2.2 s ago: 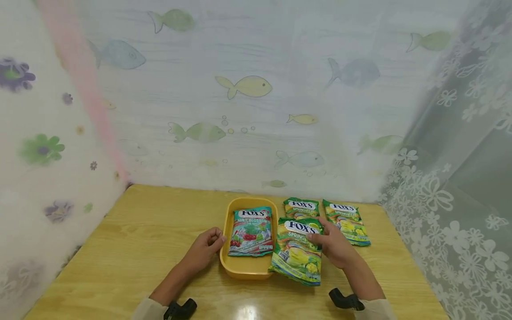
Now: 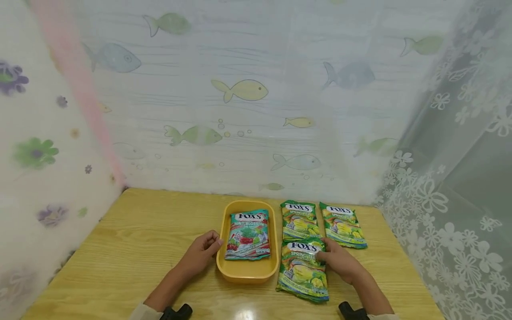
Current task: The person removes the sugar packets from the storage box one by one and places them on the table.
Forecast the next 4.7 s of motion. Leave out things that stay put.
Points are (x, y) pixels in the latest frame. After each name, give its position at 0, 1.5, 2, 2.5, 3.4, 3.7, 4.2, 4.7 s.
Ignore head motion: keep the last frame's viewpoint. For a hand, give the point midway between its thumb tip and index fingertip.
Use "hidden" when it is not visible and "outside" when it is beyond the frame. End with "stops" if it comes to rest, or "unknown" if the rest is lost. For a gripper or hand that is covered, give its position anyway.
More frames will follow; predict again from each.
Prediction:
right hand: (315, 245) (315, 245) (306, 235) (292, 227) (265, 222) (259, 225) (250, 225) (249, 224)

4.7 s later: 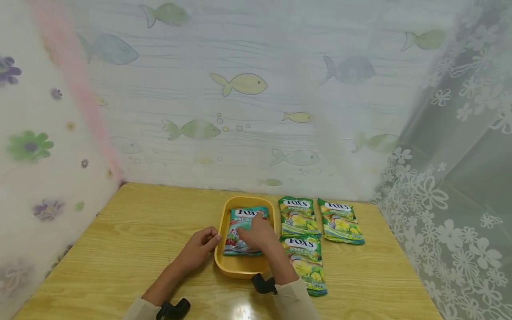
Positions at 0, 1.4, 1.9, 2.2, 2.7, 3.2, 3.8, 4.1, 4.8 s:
teal Fox's Mint Blossom candy packet: (245, 230) (241, 230) (239, 231) (237, 231) (239, 231) (245, 227) (250, 221) stops
right hand: (247, 220) (246, 219) (246, 215) (243, 214) (246, 214) (256, 210) (262, 207) stops

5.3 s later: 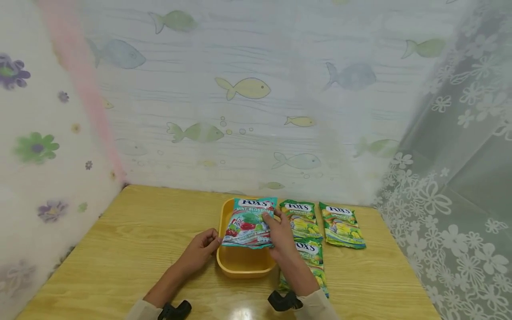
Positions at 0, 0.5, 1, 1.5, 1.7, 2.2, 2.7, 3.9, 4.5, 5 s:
teal Fox's Mint Blossom candy packet: (250, 223) (258, 229) (270, 235) (286, 246) (291, 248) (302, 252) (313, 256) (338, 259) (349, 261) (350, 267)
right hand: (268, 210) (273, 215) (284, 220) (296, 230) (301, 232) (314, 234) (327, 238) (347, 242) (355, 246) (358, 251)

